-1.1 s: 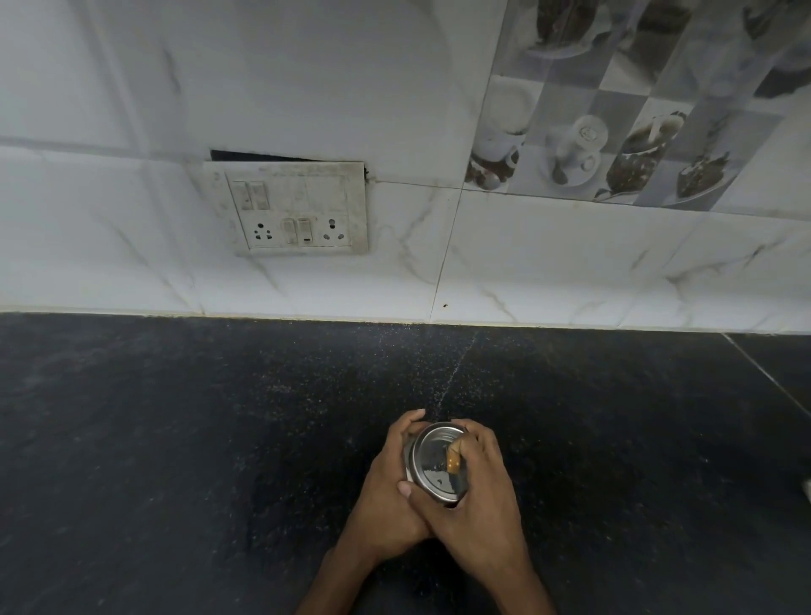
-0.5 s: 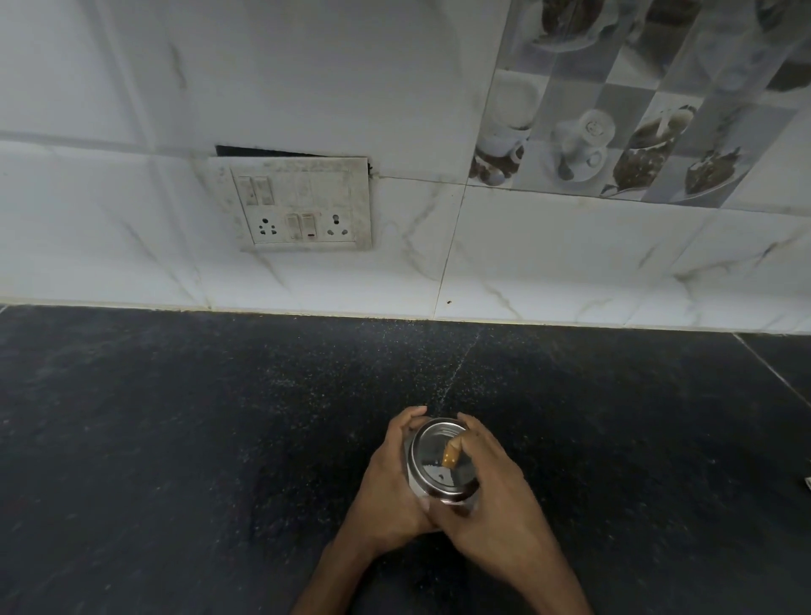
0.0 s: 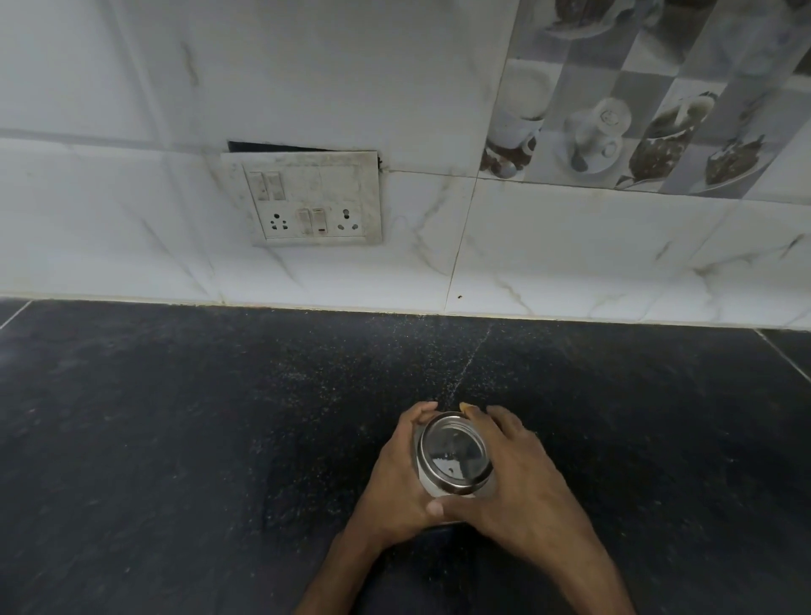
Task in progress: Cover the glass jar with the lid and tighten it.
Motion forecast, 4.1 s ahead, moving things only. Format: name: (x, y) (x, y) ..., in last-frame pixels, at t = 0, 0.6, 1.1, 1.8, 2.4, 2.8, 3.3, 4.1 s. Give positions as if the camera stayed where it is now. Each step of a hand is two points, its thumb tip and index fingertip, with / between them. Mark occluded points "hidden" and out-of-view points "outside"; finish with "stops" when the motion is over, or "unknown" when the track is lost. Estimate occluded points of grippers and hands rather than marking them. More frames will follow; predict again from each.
round metal lid: (454, 453) (453, 452) (452, 452) (451, 450) (453, 448) (454, 449) (445, 447) (413, 353)
glass jar: (445, 477) (443, 479) (443, 476) (442, 477) (445, 477) (447, 478) (439, 474) (409, 389)
left hand: (477, 510)/(434, 403) (478, 504)/(438, 405) (476, 503)/(438, 406) (478, 505)/(436, 408) (476, 506)/(436, 409) (475, 505)/(438, 408) (466, 486)/(430, 397) (426, 371)/(411, 330)
right hand: (432, 497)/(461, 391) (437, 483)/(443, 389) (421, 483)/(450, 391) (428, 476)/(459, 393) (429, 475)/(466, 392) (441, 480)/(473, 385) (418, 472)/(434, 404) (395, 368)/(410, 339)

